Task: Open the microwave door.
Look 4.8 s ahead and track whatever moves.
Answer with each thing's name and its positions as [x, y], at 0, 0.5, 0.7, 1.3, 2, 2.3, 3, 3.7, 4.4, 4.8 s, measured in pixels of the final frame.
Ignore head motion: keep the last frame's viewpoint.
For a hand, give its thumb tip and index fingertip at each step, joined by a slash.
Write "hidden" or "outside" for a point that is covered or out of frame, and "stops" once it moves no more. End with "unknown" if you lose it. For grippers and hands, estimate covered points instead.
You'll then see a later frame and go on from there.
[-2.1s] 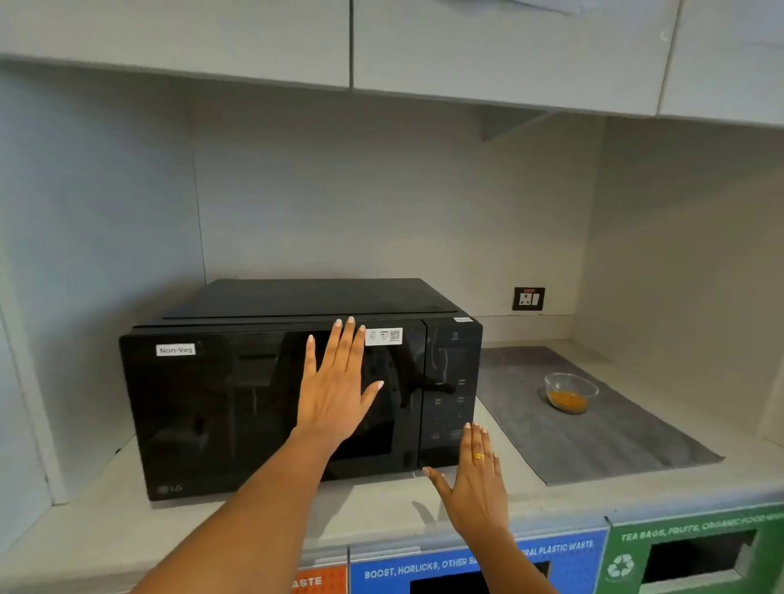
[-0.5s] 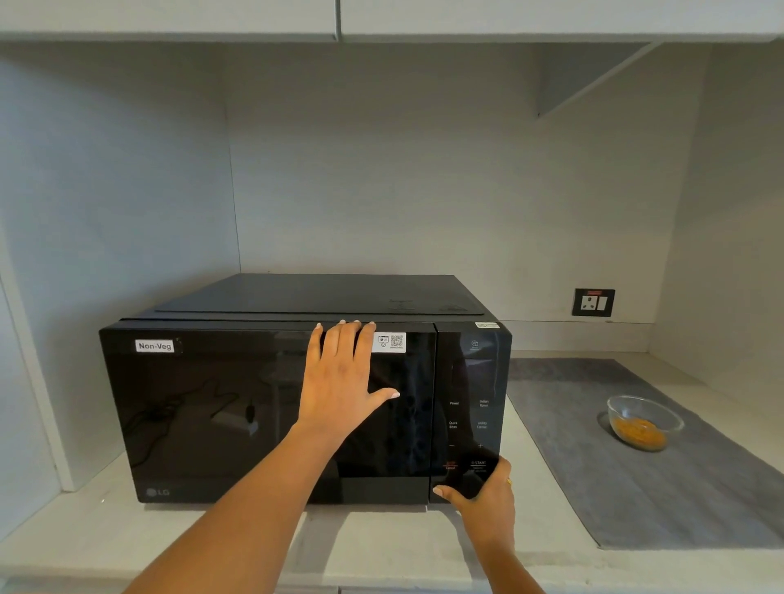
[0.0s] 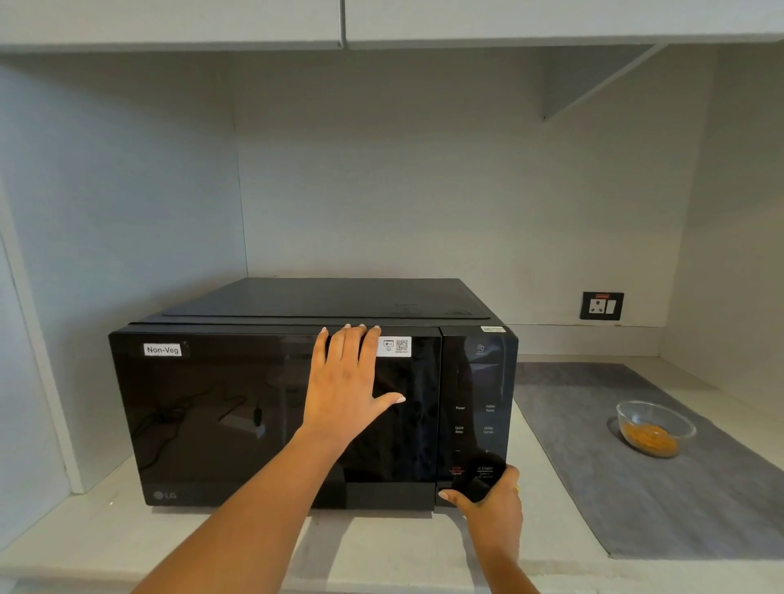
black microwave door: [282, 419] [283, 422] [284, 424] [282, 430] [277, 448] [261, 472] [153, 576] outside outside outside
left hand: [399, 404]/[363, 340] [403, 403]/[364, 337] [402, 407]/[363, 340] [401, 417]/[362, 346] [403, 439]/[354, 362] [392, 457]/[344, 356] outside/[164, 475] outside outside outside
right hand: [441, 491]/[487, 467] [449, 491]/[489, 468] [450, 491]/[489, 469] [443, 496]/[487, 466] [434, 465]/[432, 450] [425, 496]/[418, 483] outside outside outside outside

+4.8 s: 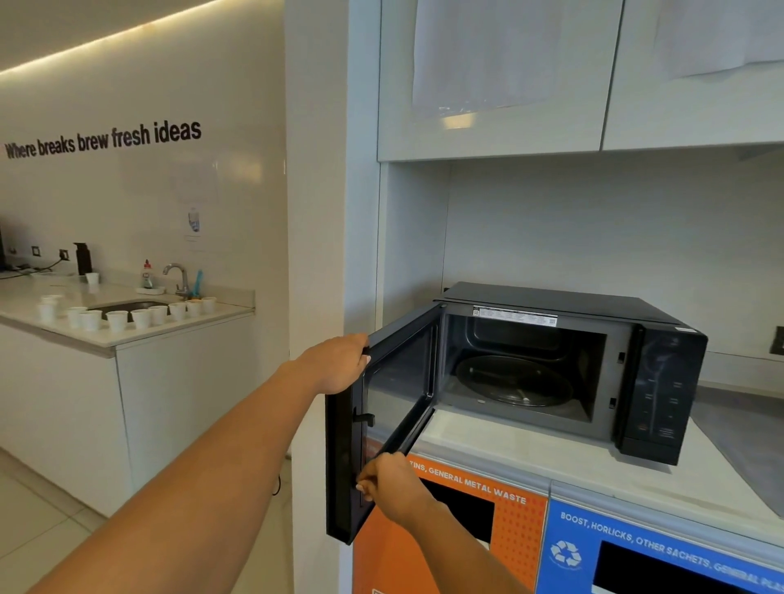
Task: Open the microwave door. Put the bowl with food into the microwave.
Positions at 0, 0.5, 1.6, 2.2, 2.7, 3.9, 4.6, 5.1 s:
black microwave door: [388, 404] [389, 403] [362, 393] stops
left hand: [368, 353]/[363, 351] [364, 358]/[361, 345] [615, 455]/[590, 428] outside/[775, 464] outside outside outside outside/[754, 430]
right hand: [360, 478]/[359, 479] [367, 480]/[364, 483] [647, 482]/[647, 469] outside outside outside outside [764, 473]/outside

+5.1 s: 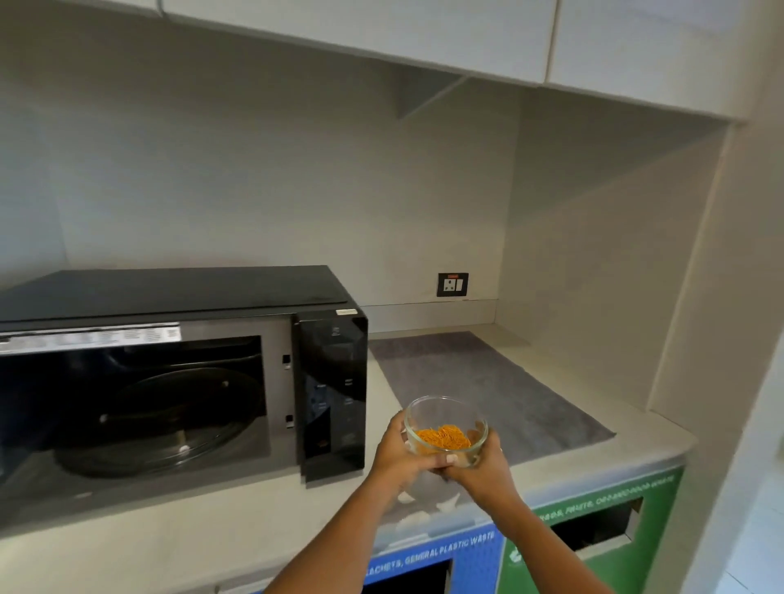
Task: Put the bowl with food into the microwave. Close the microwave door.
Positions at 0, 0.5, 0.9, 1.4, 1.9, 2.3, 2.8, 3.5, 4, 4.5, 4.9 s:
glass bowl with orange food: [445, 431] [311, 517] [168, 566] [109, 505] [132, 442] [147, 414] [152, 398] [160, 393] [157, 400] stops
left hand: [456, 461]/[418, 408] [312, 573]/[288, 477] outside/[147, 510] [101, 559]/[96, 468] [128, 480]/[114, 419] [150, 443]/[147, 404] [153, 423]/[141, 388] [160, 417]/[155, 392] [142, 431]/[101, 406] [44, 521]/outside outside
right hand: [424, 476]/[466, 429] outside/[343, 482] outside/[209, 521] [70, 583]/[145, 466] [106, 487]/[159, 414] [129, 453]/[161, 398] [137, 438]/[162, 390] [149, 432]/[171, 388] [145, 451]/[199, 398] outside/[96, 516] outside

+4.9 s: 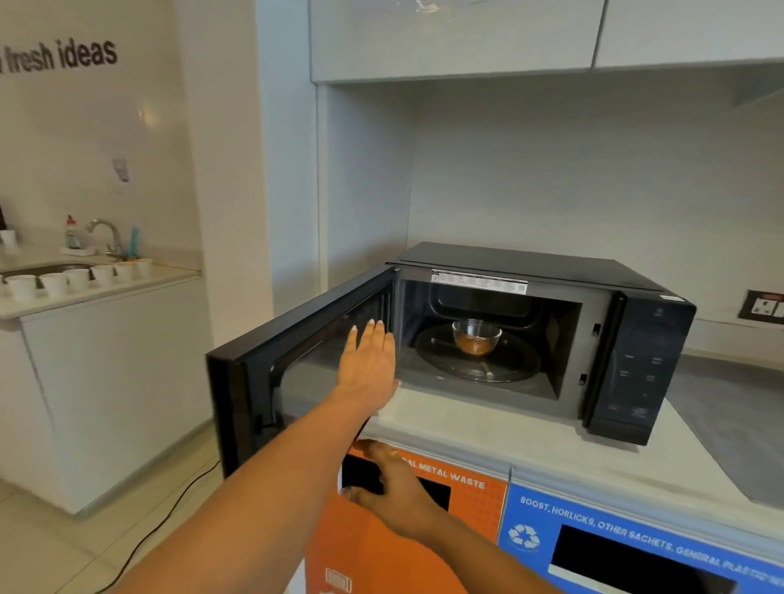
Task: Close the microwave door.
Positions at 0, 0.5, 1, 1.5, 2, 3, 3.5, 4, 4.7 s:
black microwave door: [318, 386] [325, 388] [355, 393] [435, 398] [461, 387] [461, 371] stops
left hand: [400, 371]/[388, 321] [363, 347]/[337, 291] [427, 360]/[388, 315] [534, 358]/[480, 322] [602, 314]/[552, 297] [628, 348]/[603, 272] [604, 342]/[598, 267] [601, 337]/[596, 271] [600, 334]/[592, 274]
right hand: [341, 481]/[351, 434] [230, 512]/[269, 441] [304, 514]/[334, 453] [469, 487]/[473, 460] [547, 459]/[551, 442] [593, 391]/[681, 373] [594, 378]/[686, 373] [587, 374]/[664, 368] [590, 372]/[647, 372]

